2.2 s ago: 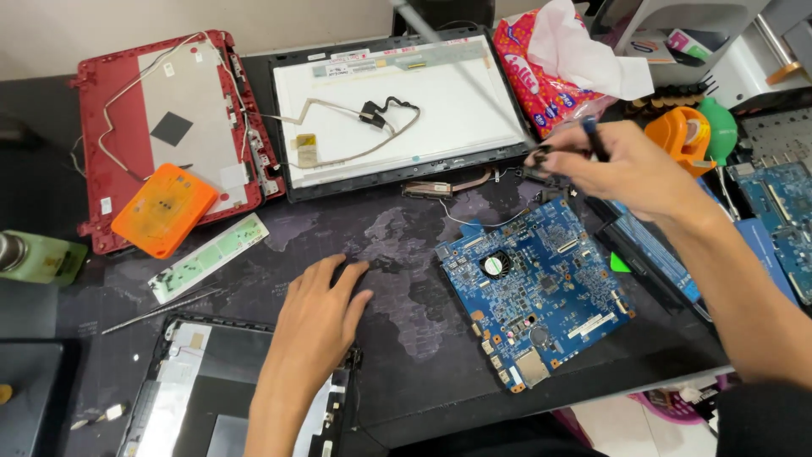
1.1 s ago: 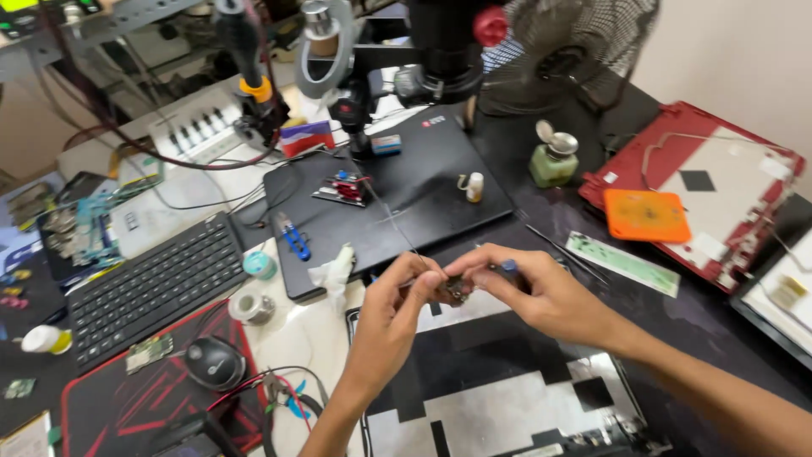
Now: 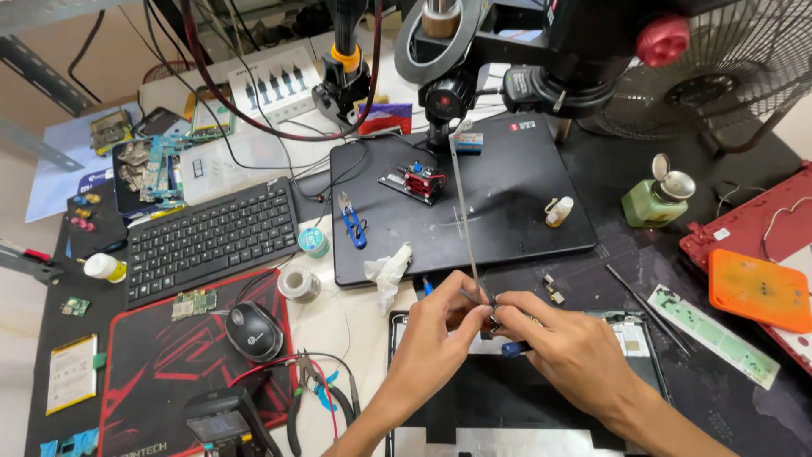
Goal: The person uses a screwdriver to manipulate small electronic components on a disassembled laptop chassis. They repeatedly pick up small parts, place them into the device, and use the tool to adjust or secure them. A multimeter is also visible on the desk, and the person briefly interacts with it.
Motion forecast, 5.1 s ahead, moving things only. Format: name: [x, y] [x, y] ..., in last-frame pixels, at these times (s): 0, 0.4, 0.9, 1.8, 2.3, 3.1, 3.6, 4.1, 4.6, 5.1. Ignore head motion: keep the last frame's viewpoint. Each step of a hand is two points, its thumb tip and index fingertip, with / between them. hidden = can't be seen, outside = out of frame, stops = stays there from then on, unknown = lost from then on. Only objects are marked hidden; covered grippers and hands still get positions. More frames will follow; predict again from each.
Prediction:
blue-handled screwdriver: [520, 348] [508, 359] [495, 356] [495, 360] [495, 362] [495, 358] [493, 358] [495, 359] [494, 357] [567, 382]
laptop hinge with long metal bracket: [468, 235] [445, 230] [444, 237] [445, 242] [444, 242] [446, 240] [445, 241] [447, 238] [445, 238] [500, 258]
left hand: [488, 308]/[480, 305] [476, 298]/[466, 297] [353, 291]/[351, 289] [267, 329]/[243, 293] [271, 330]/[248, 291] [272, 334]/[249, 294] [274, 323]/[249, 292] [271, 328]/[246, 289] [272, 328]/[248, 289] [378, 345]/[353, 309]
right hand: [523, 342]/[506, 318] [523, 342]/[507, 321] [496, 343]/[494, 328] [513, 354]/[491, 333] [506, 353]/[489, 335] [516, 353]/[490, 330] [507, 351]/[488, 330] [506, 350]/[489, 329] [505, 348]/[488, 328] [579, 381]/[552, 351]

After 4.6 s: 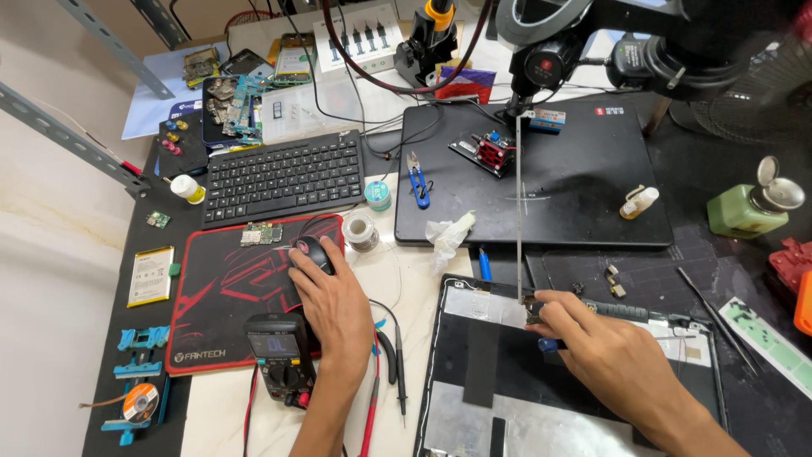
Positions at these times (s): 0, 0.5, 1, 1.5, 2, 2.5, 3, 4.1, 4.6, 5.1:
blue-handled screwdriver: [553, 344] [628, 383] outside outside outside outside outside outside stops
laptop hinge with long metal bracket: [519, 218] [573, 247] [747, 345] [714, 326] [488, 373] [461, 388] [473, 385] [482, 375] stops
left hand: [334, 280]/[319, 239] [439, 310]/[419, 272] [492, 392]/[473, 333] [512, 380]/[473, 314] [449, 351]/[451, 321] [435, 382]/[438, 346] [419, 388]/[430, 359] [417, 394]/[433, 369] [426, 426]/[435, 366] [421, 418]/[434, 363]
right hand: [565, 338]/[551, 314] [640, 385]/[617, 349] outside outside outside outside outside outside/[440, 410] outside/[440, 406] outside/[441, 400]

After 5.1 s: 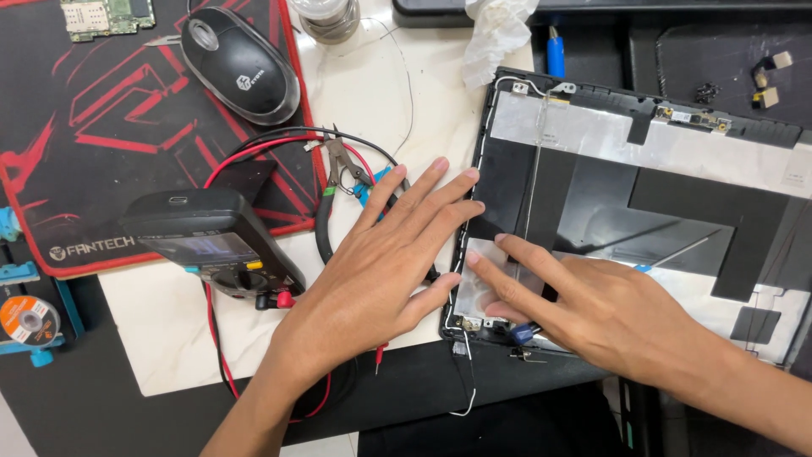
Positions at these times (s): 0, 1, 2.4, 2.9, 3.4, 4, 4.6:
blue-handled screwdriver: [527, 331] [526, 331] [479, 297] [528, 308] [530, 326] [530, 333] [579, 415]
left hand: [456, 285]/[477, 210] [451, 280]/[481, 208] [438, 290]/[466, 179] [444, 288]/[465, 179] [448, 287]/[467, 181] [446, 282]/[477, 187] [447, 280]/[480, 189]
right hand: [522, 310]/[476, 252] [552, 305]/[466, 257] [518, 289]/[454, 269] [538, 302]/[482, 276] [568, 297]/[465, 269] [555, 300]/[459, 269] [557, 398]/[534, 336]

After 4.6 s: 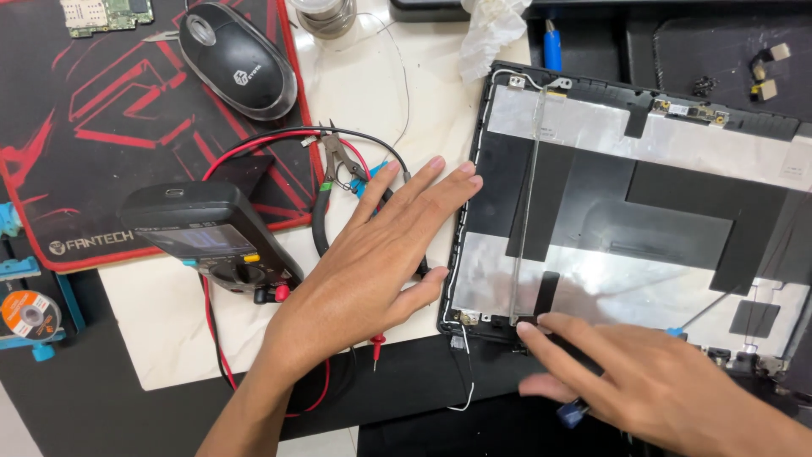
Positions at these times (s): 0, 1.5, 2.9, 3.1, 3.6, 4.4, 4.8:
blue-handled screwdriver: [577, 409] [516, 428] [533, 413] [563, 317] [548, 161] [556, 117] [561, 115]
laptop hinge with long metal bracket: [527, 209] [473, 221] [471, 221] [475, 216] [477, 203] [472, 192] [472, 191]
left hand: [442, 274]/[473, 182] [454, 278]/[493, 202] [467, 282]/[485, 190] [469, 282]/[486, 192] [471, 266]/[484, 178] [467, 258]/[480, 171] [468, 261]/[480, 174]
right hand: [555, 391]/[531, 329] [529, 389]/[500, 342] [532, 376]/[496, 333] [536, 295]/[525, 236] [569, 155]/[531, 76] [538, 126]/[507, 64] [533, 118]/[502, 69]

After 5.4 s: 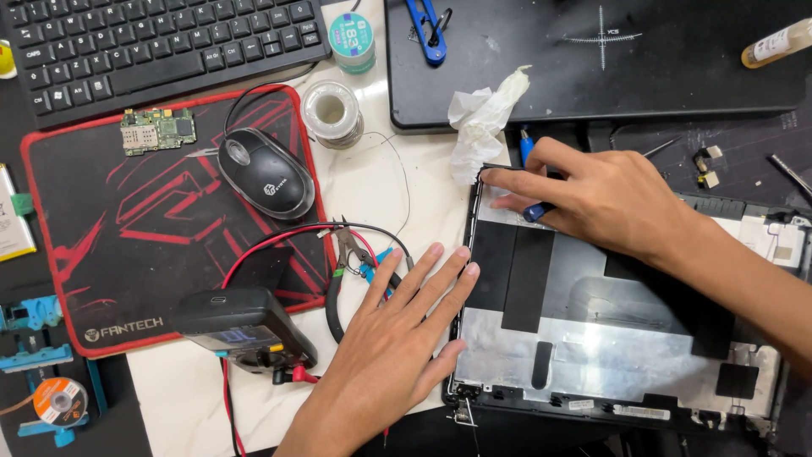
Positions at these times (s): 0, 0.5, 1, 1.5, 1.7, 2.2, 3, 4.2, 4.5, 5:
blue-handled screwdriver: [540, 209] [536, 197] [537, 145] [501, 152] [492, 169] [492, 172] [571, 107] [576, 86] [563, 92] [548, 99]
right hand: [529, 216]/[490, 178] [531, 213]/[484, 168] [498, 183]/[504, 161] [501, 176]/[502, 140] [515, 167]/[491, 148] [523, 168]/[492, 159] [508, 169]/[498, 159] [521, 167]/[498, 157] [507, 182]/[485, 175] [504, 187]/[491, 181]

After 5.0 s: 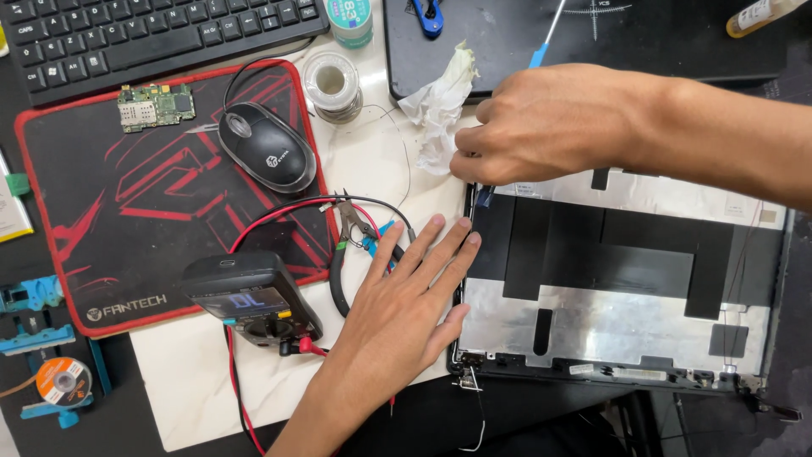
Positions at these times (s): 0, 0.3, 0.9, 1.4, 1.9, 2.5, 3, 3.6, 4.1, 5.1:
blue-handled screwdriver: [535, 62] [538, 66] [514, 98] [565, 135] outside outside outside outside outside outside
laptop hinge with long metal bracket: [466, 260] [466, 261] [466, 267] [482, 263] stops
left hand: [467, 307]/[471, 238] [467, 308]/[471, 239] [468, 307]/[471, 240] [473, 310]/[485, 240] [553, 275]/[566, 227] [682, 170]/[694, 143] [693, 143]/[683, 134] [665, 170]/[668, 154] [758, 158]/[759, 129] [786, 183]/[806, 157]
right hand: [495, 153]/[482, 147] [501, 157]/[490, 152] [487, 180]/[492, 170] [604, 165]/[571, 117] outside outside outside outside outside/[774, 157] outside/[801, 165]

